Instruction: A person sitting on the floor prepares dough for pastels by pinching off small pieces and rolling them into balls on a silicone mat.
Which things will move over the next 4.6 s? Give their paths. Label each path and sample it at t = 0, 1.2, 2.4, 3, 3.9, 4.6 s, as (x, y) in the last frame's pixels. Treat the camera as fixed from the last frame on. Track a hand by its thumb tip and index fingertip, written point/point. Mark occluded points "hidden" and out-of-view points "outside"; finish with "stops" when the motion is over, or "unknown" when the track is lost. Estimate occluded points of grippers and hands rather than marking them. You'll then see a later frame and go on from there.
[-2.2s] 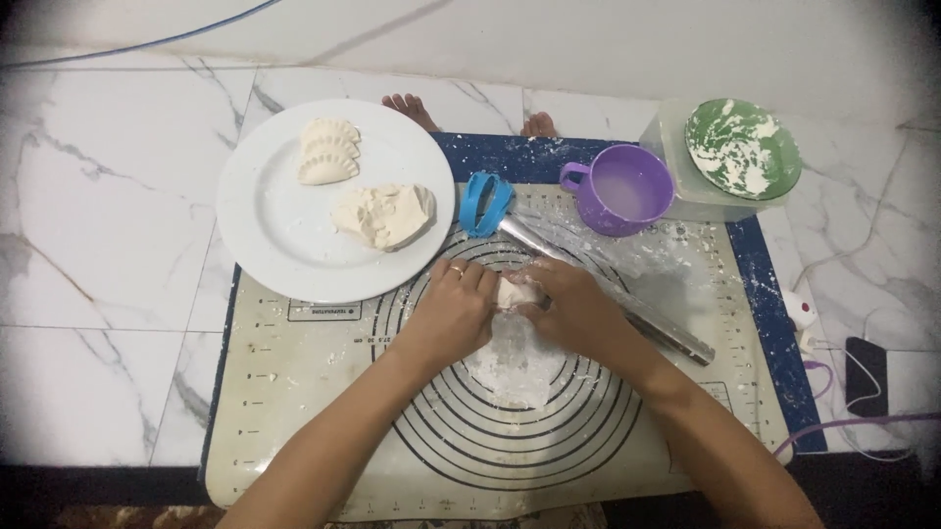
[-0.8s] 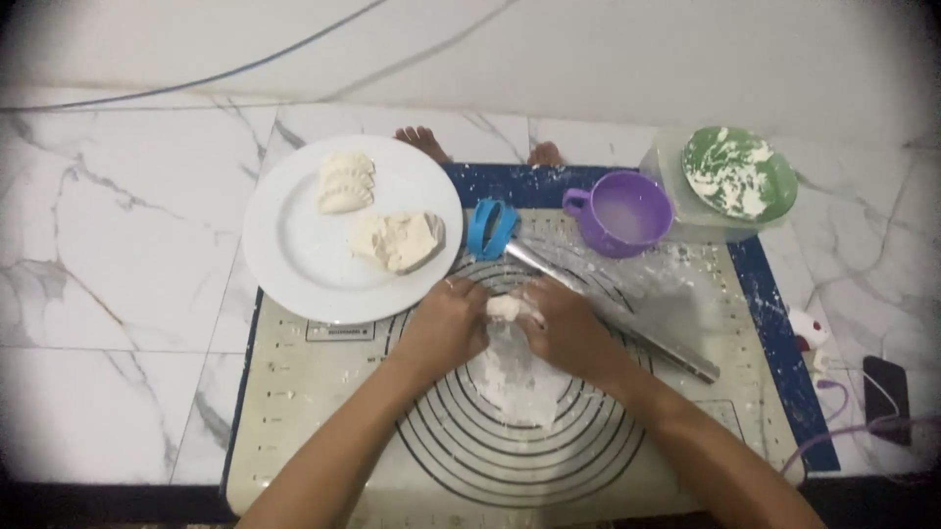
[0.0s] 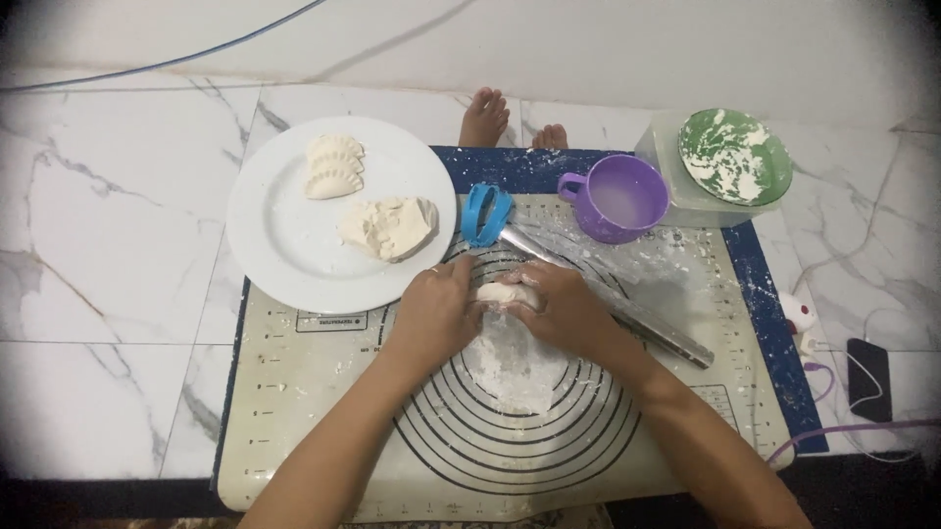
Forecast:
small piece of white dough: (504, 294) (513, 290) (502, 267) (508, 267) (497, 280) (556, 242)
left hand: (478, 304)/(471, 262) (500, 292)/(495, 281) (487, 267)/(475, 259) (497, 272)/(487, 266) (503, 298)/(501, 278) (476, 262)/(481, 239)
right hand: (509, 312)/(507, 286) (516, 303)/(522, 280) (520, 280)/(522, 262) (533, 269)/(545, 229) (511, 300)/(516, 265) (556, 261)/(554, 215)

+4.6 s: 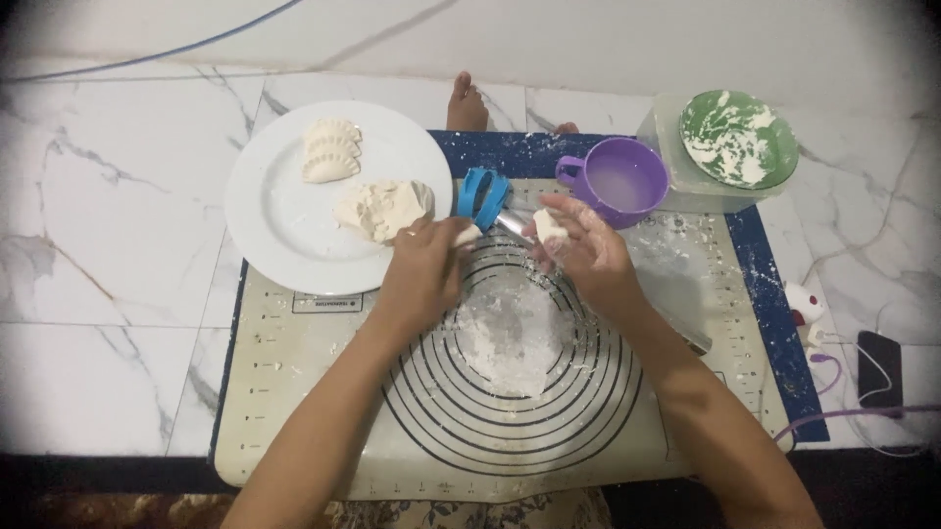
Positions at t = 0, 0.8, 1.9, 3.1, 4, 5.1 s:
small piece of white dough: (548, 226) (548, 236) (514, 253) (502, 285) (485, 282) (493, 273)
left hand: (469, 246)/(473, 224) (488, 252)/(475, 229) (498, 297)/(500, 235) (489, 312)/(483, 259) (468, 306)/(474, 262) (477, 279)/(476, 267)
right hand: (547, 244)/(547, 200) (542, 233)/(524, 244) (527, 293)/(509, 220) (504, 312)/(494, 259) (497, 304)/(495, 270) (500, 277)/(494, 264)

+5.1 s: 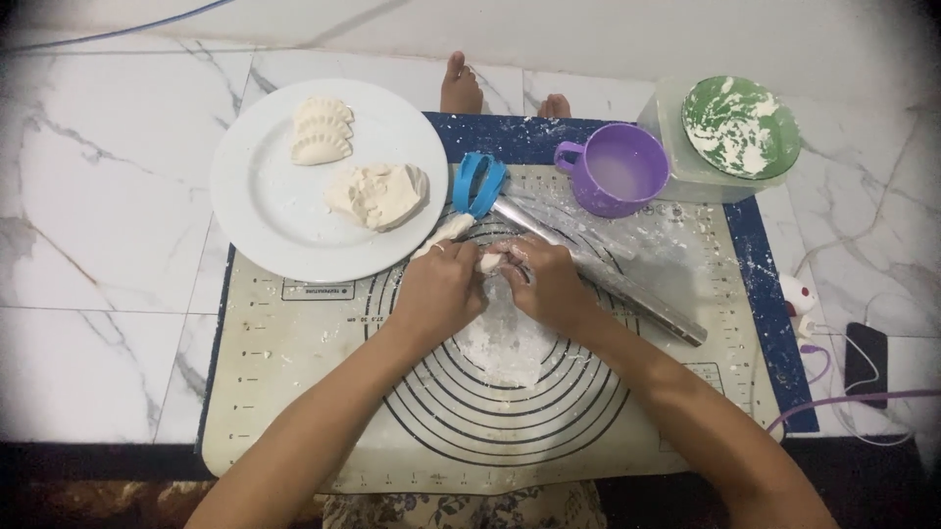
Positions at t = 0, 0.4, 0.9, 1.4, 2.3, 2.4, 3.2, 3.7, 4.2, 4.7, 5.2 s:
left hand: (475, 269)/(474, 256) (468, 271)/(472, 254) (474, 297)/(474, 252) (473, 288)/(476, 259) (478, 271)/(475, 261) (478, 270)/(476, 258) (481, 292)/(477, 234) (480, 293)/(477, 231) (481, 270)/(472, 244) (482, 286)/(481, 257) (477, 277)/(478, 254)
right hand: (498, 267)/(493, 253) (502, 269)/(495, 254) (496, 287)/(496, 249) (496, 279)/(505, 269) (503, 273)/(502, 262) (507, 272)/(503, 259) (503, 292)/(491, 255) (489, 273)/(488, 255) (509, 273)/(499, 270) (503, 290)/(499, 258) (501, 281)/(497, 261)

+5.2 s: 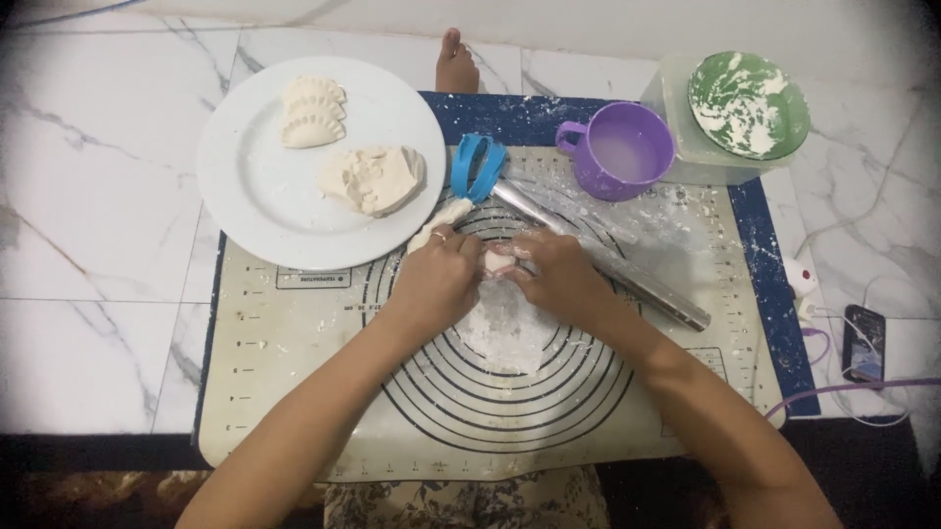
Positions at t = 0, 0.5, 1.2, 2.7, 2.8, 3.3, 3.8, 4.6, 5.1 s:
left hand: (476, 269)/(477, 246) (478, 260)/(477, 251) (492, 268)/(490, 248) (479, 272)/(477, 254) (482, 282)/(482, 243) (485, 290)/(480, 250) (470, 268)/(475, 254) (478, 281)/(480, 264) (477, 273)/(479, 260)
right hand: (500, 273)/(496, 253) (503, 269)/(495, 252) (505, 255)/(508, 247) (503, 283)/(503, 234) (502, 281)/(504, 232) (506, 285)/(495, 244) (493, 280)/(494, 263) (497, 269)/(496, 257) (513, 290)/(500, 258)

